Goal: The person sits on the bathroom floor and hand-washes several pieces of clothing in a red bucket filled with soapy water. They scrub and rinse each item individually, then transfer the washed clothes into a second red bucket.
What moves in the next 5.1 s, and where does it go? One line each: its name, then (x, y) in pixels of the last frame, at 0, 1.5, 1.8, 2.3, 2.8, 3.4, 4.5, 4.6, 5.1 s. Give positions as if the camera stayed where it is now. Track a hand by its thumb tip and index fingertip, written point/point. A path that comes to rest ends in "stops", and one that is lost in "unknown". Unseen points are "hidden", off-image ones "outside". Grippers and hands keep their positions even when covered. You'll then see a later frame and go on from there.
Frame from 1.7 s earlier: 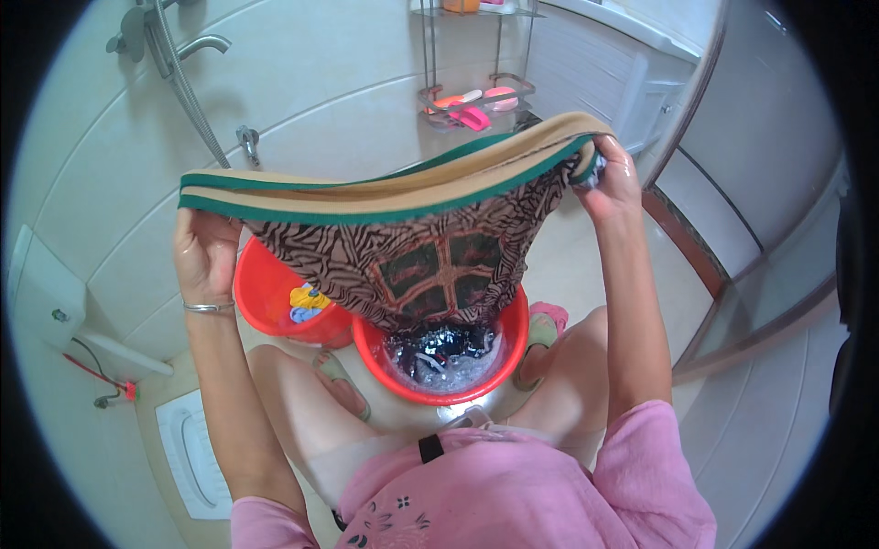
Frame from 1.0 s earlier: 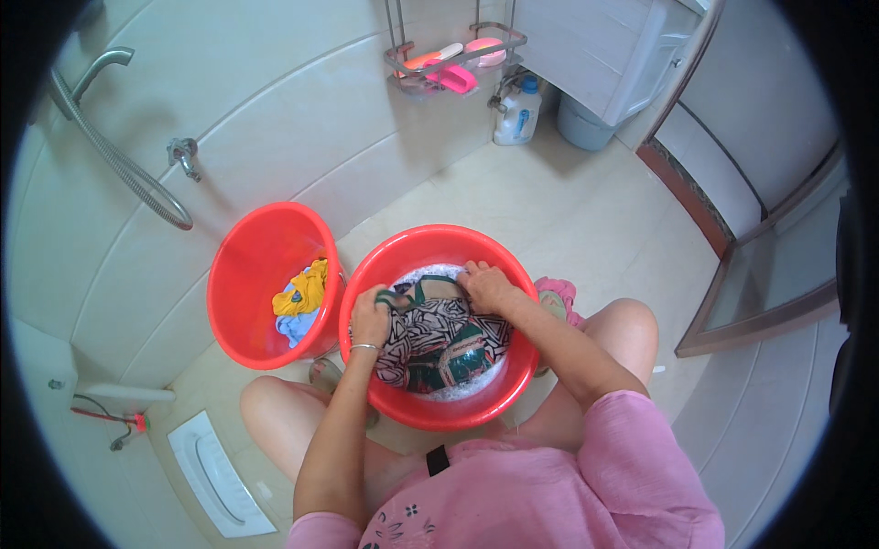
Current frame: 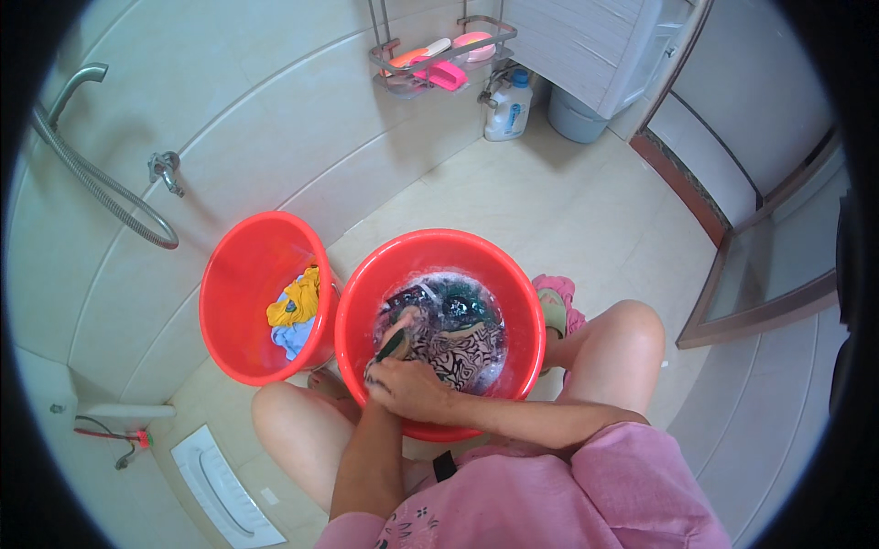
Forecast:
left hand: (382, 312)/(409, 308) (420, 321)/(404, 291) (440, 351)/(418, 322) (379, 300)/(407, 297) (380, 297)/(391, 300) (421, 320)/(396, 296) (406, 305)/(420, 302) (389, 306)/(407, 306) (399, 301)/(390, 285)
right hand: (375, 381)/(380, 374) (444, 301)/(429, 277) (450, 327)/(439, 313) (376, 362)/(368, 358) (390, 335)/(399, 325) (440, 309)/(433, 290) (403, 308)/(412, 303) (377, 354)/(383, 343) (398, 275)/(409, 278)

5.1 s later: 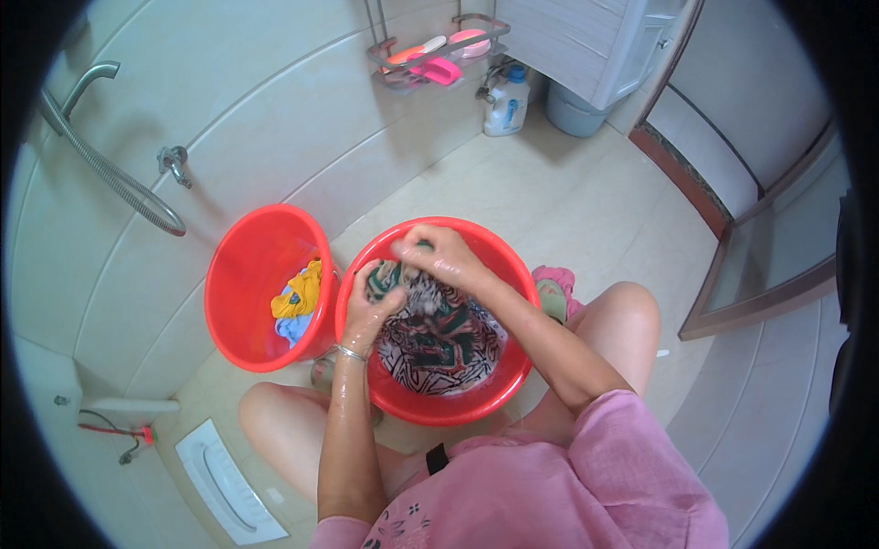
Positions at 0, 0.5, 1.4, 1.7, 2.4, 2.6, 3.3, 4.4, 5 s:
zebra-print garment with green and tan trim: (430, 327) (394, 304) (448, 313) (435, 310) (428, 316) (411, 331) (429, 311) (410, 323) (420, 310)
left hand: (396, 284)/(388, 270) (358, 259)/(372, 242) (431, 332)/(410, 311) (409, 309)/(409, 311) (409, 299)/(428, 296) (408, 306)/(423, 301) (429, 324)/(407, 313) (391, 316)/(406, 306) (399, 303)/(386, 297)
right hand: (395, 258)/(406, 262) (410, 369)/(392, 324) (452, 336)/(445, 329) (445, 313)/(437, 306) (408, 303)/(421, 294) (379, 358)/(386, 341) (449, 334)/(439, 321) (375, 355)/(382, 345) (437, 300)/(427, 283)

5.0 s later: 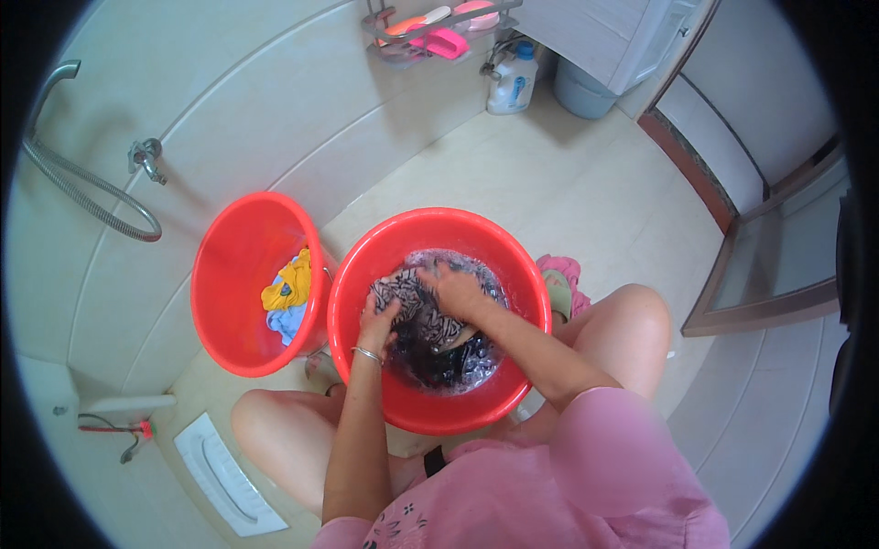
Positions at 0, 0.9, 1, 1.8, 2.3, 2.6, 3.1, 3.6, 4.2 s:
zebra-print garment with green and tan trim: (419, 305) (411, 323) (429, 320) (434, 296) (397, 305) (400, 298) (410, 279) (412, 298) (425, 317)
left hand: (396, 299)/(382, 291) (394, 308)/(411, 305) (411, 306)/(428, 303) (368, 288)/(377, 285) (363, 285)/(389, 277) (343, 280)/(375, 263) (355, 290)/(374, 290) (391, 303)/(400, 303) (428, 305)/(444, 297)
right hand: (437, 294)/(427, 276) (376, 346)/(381, 331) (413, 284)/(423, 273) (433, 249)/(445, 243) (439, 322)/(423, 268) (432, 321)/(412, 295) (449, 233)/(449, 228) (450, 282)/(447, 276) (417, 272)/(429, 274)

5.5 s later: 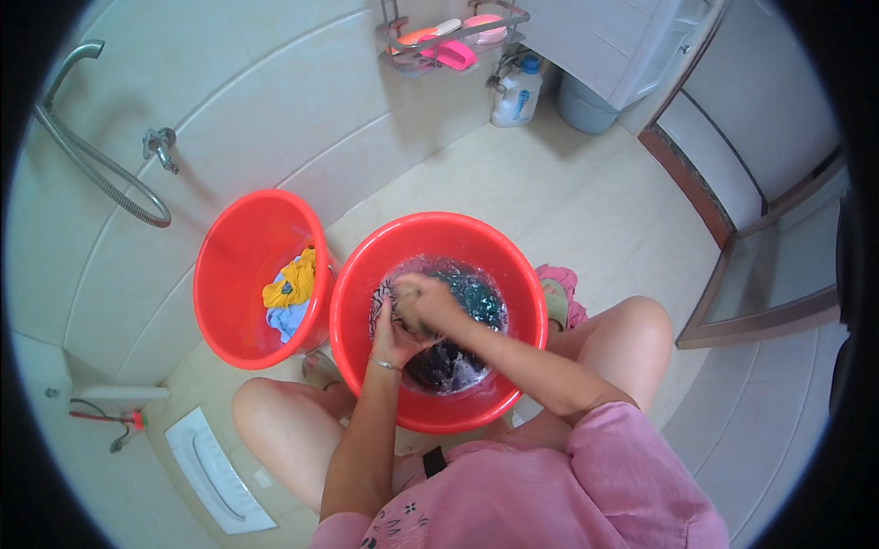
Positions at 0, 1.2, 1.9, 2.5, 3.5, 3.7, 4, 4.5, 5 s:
zebra-print garment with green and tan trim: (401, 310) (413, 301) (398, 331) (395, 325) (411, 271) (412, 295) (424, 295) (416, 300) (400, 340)
left hand: (393, 299)/(418, 296) (391, 300)/(400, 306) (401, 301)/(418, 299) (408, 311)/(415, 307) (394, 320)/(389, 277) (396, 315)/(380, 282) (421, 338)/(404, 310) (391, 305)/(390, 310) (375, 318)/(399, 311)
right hand: (405, 293)/(399, 282) (444, 293)/(442, 281) (370, 367)/(375, 360) (383, 347)/(379, 341) (423, 226)/(416, 208) (450, 286)/(442, 276) (453, 334)/(446, 300) (441, 316)/(441, 304) (369, 392)/(367, 367)

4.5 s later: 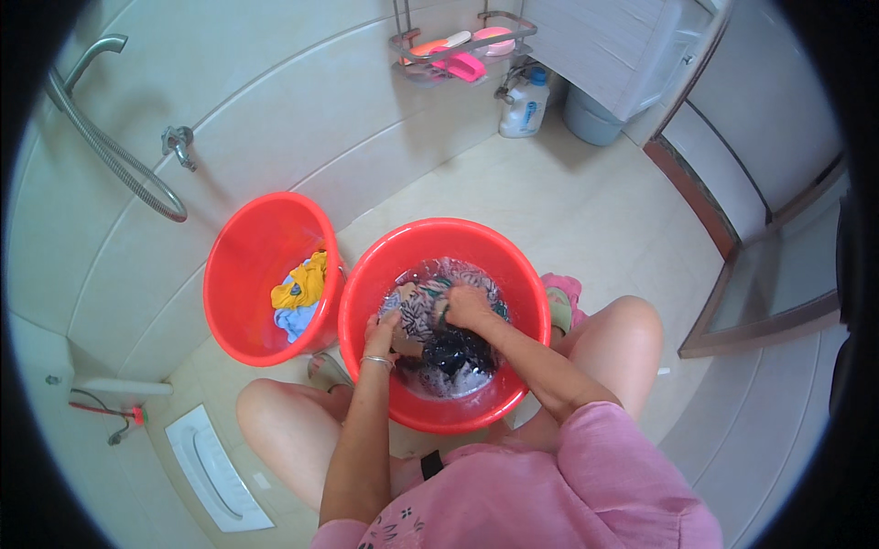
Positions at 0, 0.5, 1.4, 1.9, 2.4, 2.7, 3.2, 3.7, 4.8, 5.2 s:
zebra-print garment with green and tan trim: (423, 305) (406, 341) (427, 300) (418, 302) (396, 341) (414, 313) (430, 294) (432, 302) (429, 297) (428, 294)
left hand: (398, 308)/(396, 313) (383, 320)/(406, 314) (432, 358)/(416, 320) (405, 305)/(399, 305) (395, 306)/(418, 299) (396, 292)/(416, 287) (411, 304)/(412, 292) (447, 353)/(434, 327) (409, 299)/(410, 290) (426, 326)/(409, 303)
right hand: (447, 320)/(447, 309) (374, 390)/(374, 365) (453, 329)/(446, 318) (428, 310)/(427, 297) (394, 326)/(399, 312) (420, 306)/(420, 285) (454, 265)/(459, 257) (455, 342)/(451, 325) (443, 270)/(457, 263) (453, 315)/(450, 302)

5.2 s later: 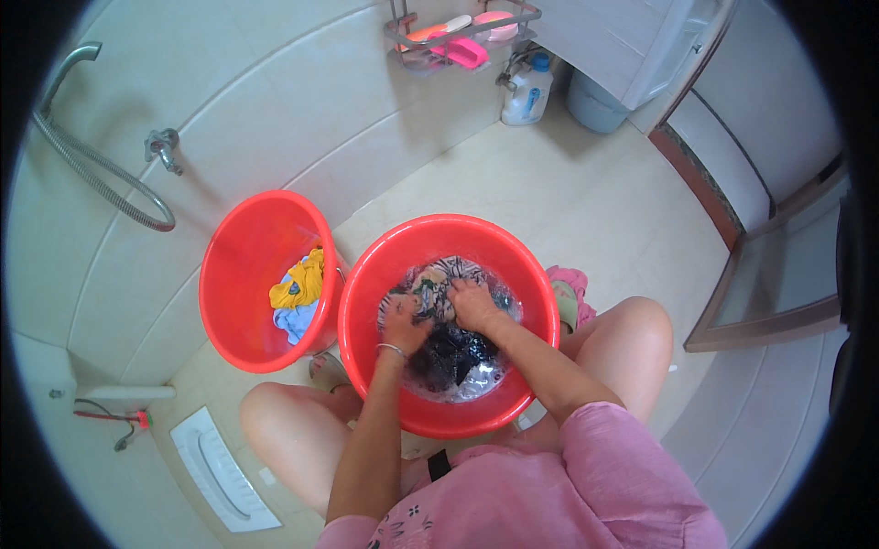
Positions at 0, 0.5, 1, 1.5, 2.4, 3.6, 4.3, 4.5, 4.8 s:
zebra-print garment with green and tan trim: (431, 291) (427, 294) (414, 328) (407, 334) (431, 310) (436, 309) (429, 319) (429, 319) (405, 317)
left hand: (430, 325)/(411, 301) (422, 302)/(419, 302) (401, 302)/(424, 296) (397, 304)/(417, 297) (444, 341)/(427, 317) (393, 310)/(428, 298) (466, 351)/(419, 309) (465, 348)/(409, 303) (391, 332)/(407, 302)
right hand: (457, 312)/(454, 299) (439, 303)/(441, 284) (394, 344)/(402, 326) (374, 384)/(381, 366) (462, 327)/(459, 316) (455, 253)/(429, 264) (425, 283)/(432, 265) (409, 288)/(423, 264) (435, 250)/(412, 243)

